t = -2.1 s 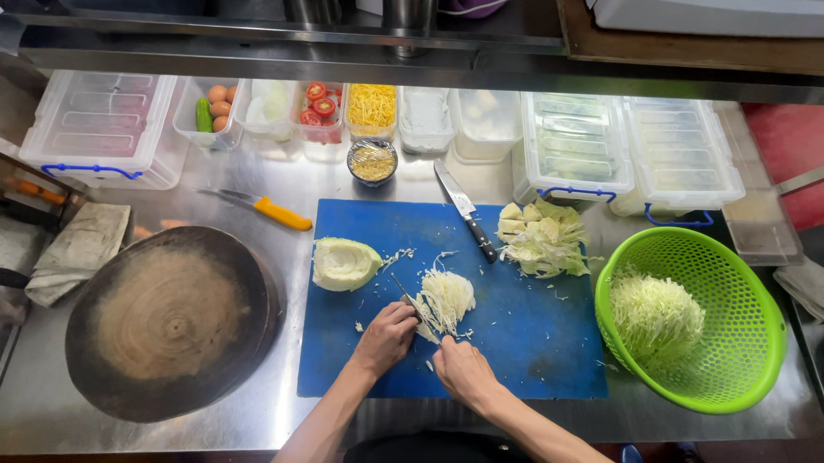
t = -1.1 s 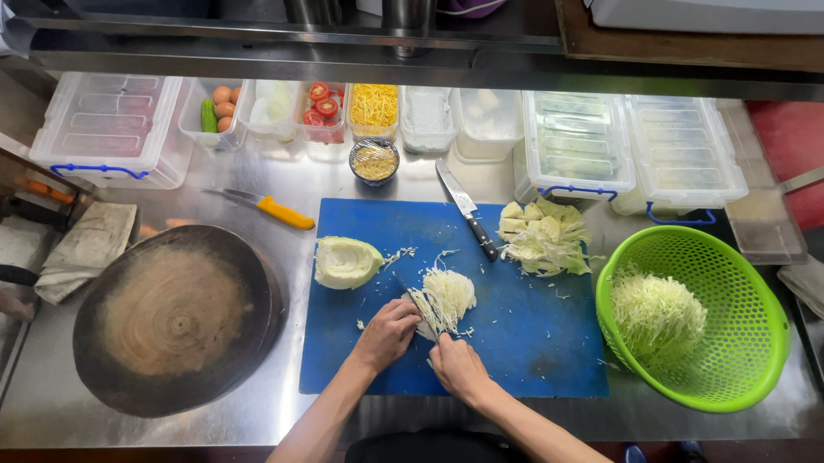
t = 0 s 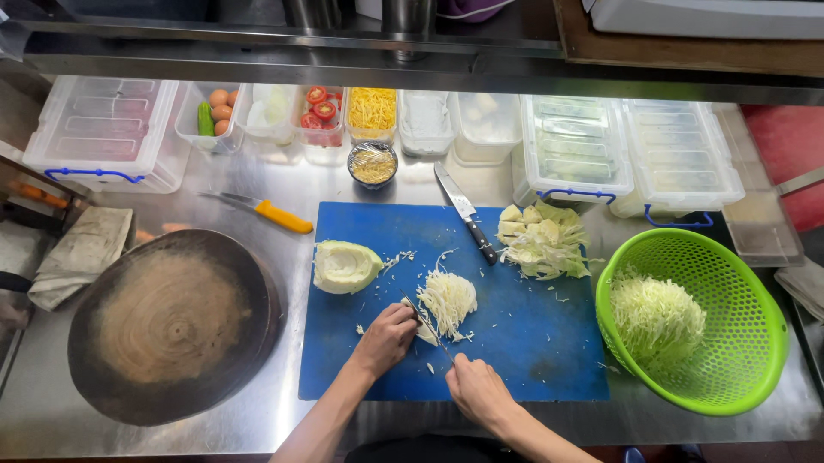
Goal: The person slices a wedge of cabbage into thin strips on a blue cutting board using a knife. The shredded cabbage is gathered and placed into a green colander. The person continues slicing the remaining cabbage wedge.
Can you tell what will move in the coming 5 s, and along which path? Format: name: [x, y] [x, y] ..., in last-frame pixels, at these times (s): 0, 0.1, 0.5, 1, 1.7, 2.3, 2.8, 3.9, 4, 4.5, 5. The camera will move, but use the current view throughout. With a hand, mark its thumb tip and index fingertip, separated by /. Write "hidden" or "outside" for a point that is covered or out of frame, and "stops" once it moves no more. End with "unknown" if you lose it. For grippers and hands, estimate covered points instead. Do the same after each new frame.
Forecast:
dark-bladed knife with wooden handle: [444, 349] [440, 344] [436, 338] [431, 334] [443, 349] [435, 337] [437, 340] [439, 333] [438, 341] [441, 348] [425, 327]
right hand: [457, 373]/[466, 384] [450, 367]/[460, 378] [446, 363]/[455, 375] [441, 359]/[451, 369] [453, 373]/[461, 381] [442, 361]/[451, 372] [445, 363]/[454, 375] [446, 355]/[456, 369] [443, 364]/[453, 373] [451, 374]/[460, 382] [432, 349]/[439, 357]

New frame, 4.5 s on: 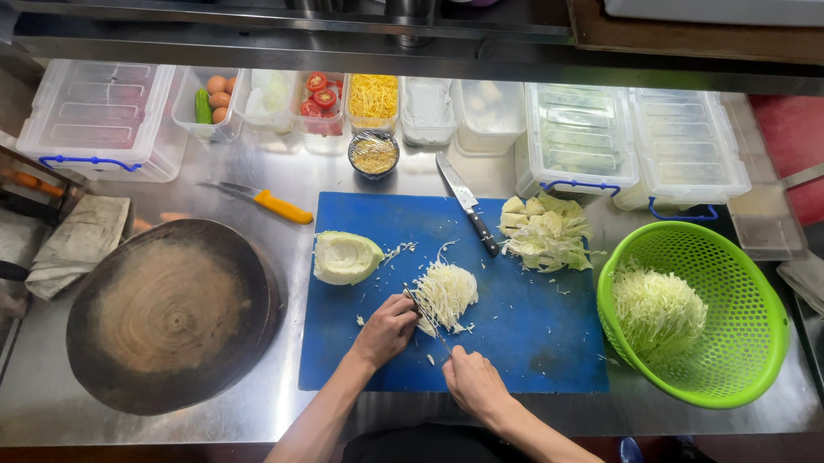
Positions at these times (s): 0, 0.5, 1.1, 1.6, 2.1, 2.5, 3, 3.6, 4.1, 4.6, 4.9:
dark-bladed knife with wooden handle: [443, 340] [427, 319] [442, 338] [438, 336] [436, 331] [430, 324] [432, 328] [445, 343] [438, 333] [440, 338] [429, 320]
right hand: [452, 366]/[461, 374] [434, 341]/[441, 349] [450, 362]/[457, 370] [447, 361]/[454, 369] [443, 355]/[451, 364] [437, 347]/[445, 356] [440, 348]/[449, 359] [455, 368]/[463, 377] [446, 357]/[454, 364] [448, 361]/[456, 371] [435, 343]/[442, 352]

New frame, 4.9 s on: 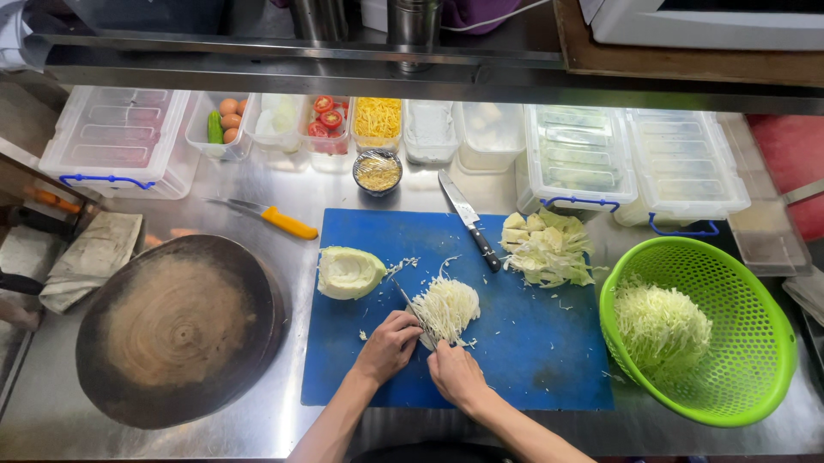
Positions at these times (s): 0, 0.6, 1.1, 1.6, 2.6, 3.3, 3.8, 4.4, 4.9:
dark-bladed knife with wooden handle: [430, 334] [443, 352] [443, 355] [443, 354] [435, 345] [431, 339] [444, 340] [436, 346] [439, 347]
right hand: [436, 357]/[443, 366] [450, 377]/[458, 384] [452, 381]/[460, 388] [452, 381]/[459, 386] [441, 367]/[449, 379] [439, 363]/[447, 374] [454, 365]/[466, 381] [442, 371]/[452, 379] [447, 371]/[457, 382]

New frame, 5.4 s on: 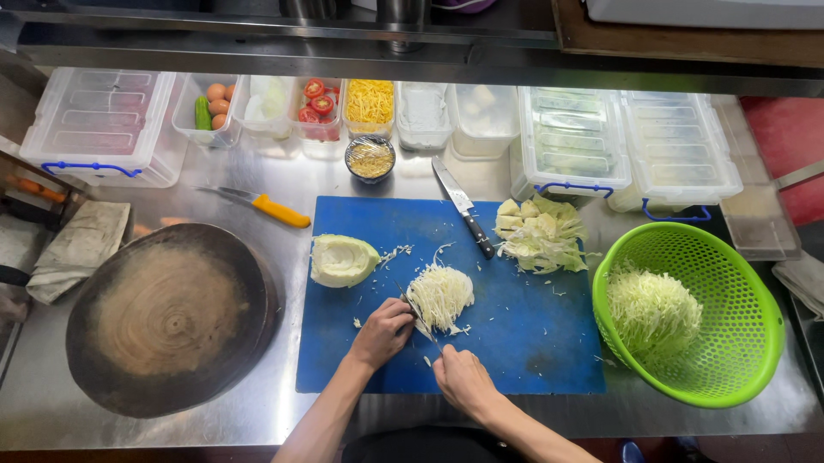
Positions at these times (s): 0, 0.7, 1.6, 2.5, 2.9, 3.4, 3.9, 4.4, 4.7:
dark-bladed knife with wooden handle: [435, 340] [441, 325] [514, 322] stops
small pale cabbage piece: [421, 327] [422, 324] [388, 339] [388, 361] [460, 298] [550, 241] stops
left hand: [416, 324]/[416, 323] [414, 322]/[421, 318] [384, 353]/[384, 352] [395, 358]/[412, 344] [472, 306]/[464, 292] [413, 297]/[415, 275] [428, 307]/[416, 286] [437, 290]/[428, 277] [454, 291]/[446, 276]
right hand: [443, 363]/[452, 374] [446, 341]/[453, 360] [519, 345]/[528, 360] [415, 329]/[410, 328] [463, 287]/[455, 293] [542, 234]/[561, 228] [434, 305]/[469, 279] [431, 326]/[439, 284] [453, 326]/[464, 284]

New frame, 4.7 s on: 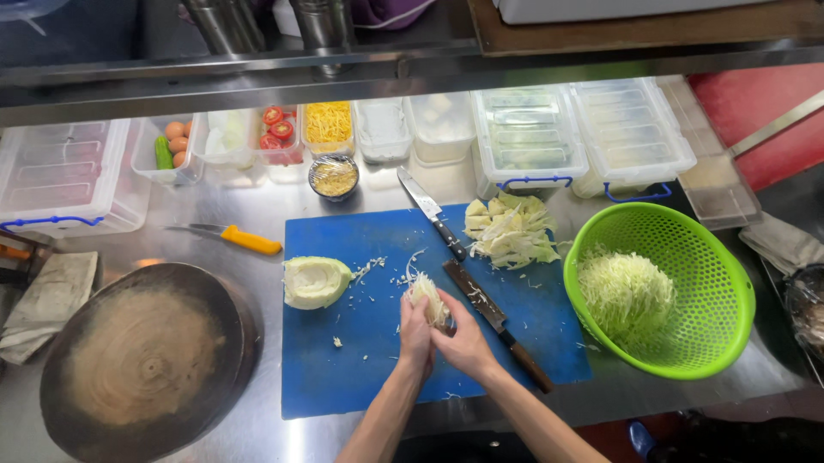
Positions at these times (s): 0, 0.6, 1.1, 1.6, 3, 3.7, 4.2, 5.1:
pile of shredded cabbage: [429, 304] [632, 278] [627, 285] stops
left hand: [428, 300]/[420, 286] [620, 266]/[610, 243] [379, 320]/[377, 308] [396, 357]/[388, 328] [351, 311]/[358, 304] [409, 347]/[402, 343] [425, 347]/[421, 350] [412, 384]/[413, 381]
right hand: [430, 335]/[437, 292] [669, 280]/[690, 267] [566, 257]/[557, 242] [409, 322]/[409, 292] [617, 272]/[644, 256] [461, 331]/[461, 328] [443, 350]/[442, 339] [490, 304]/[493, 304]

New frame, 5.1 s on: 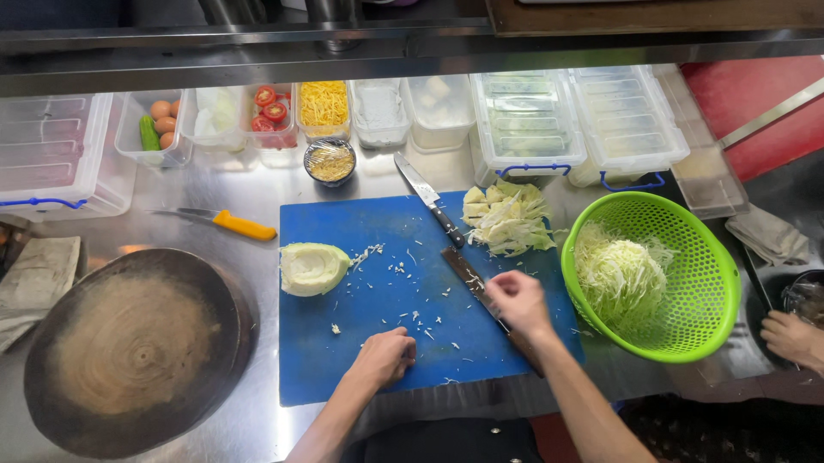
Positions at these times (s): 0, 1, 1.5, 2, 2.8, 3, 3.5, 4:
hollow green cabbage wedge: [314, 269] [311, 267] [361, 268] [393, 286] [394, 294] [392, 293] [388, 295] [375, 296]
left hand: [410, 366]/[411, 364] [291, 273]/[265, 264] [348, 282]/[323, 258] [388, 266]/[395, 266] [406, 309]/[401, 272] [399, 314]/[397, 269] [390, 315]/[397, 268] [362, 302]/[364, 264]
right hand: [489, 287]/[492, 287] [454, 308]/[455, 282] [402, 289]/[392, 282] [389, 298]/[393, 281] [405, 300]/[402, 281] [402, 307]/[401, 280] [394, 320]/[401, 283] [436, 270]/[432, 255]

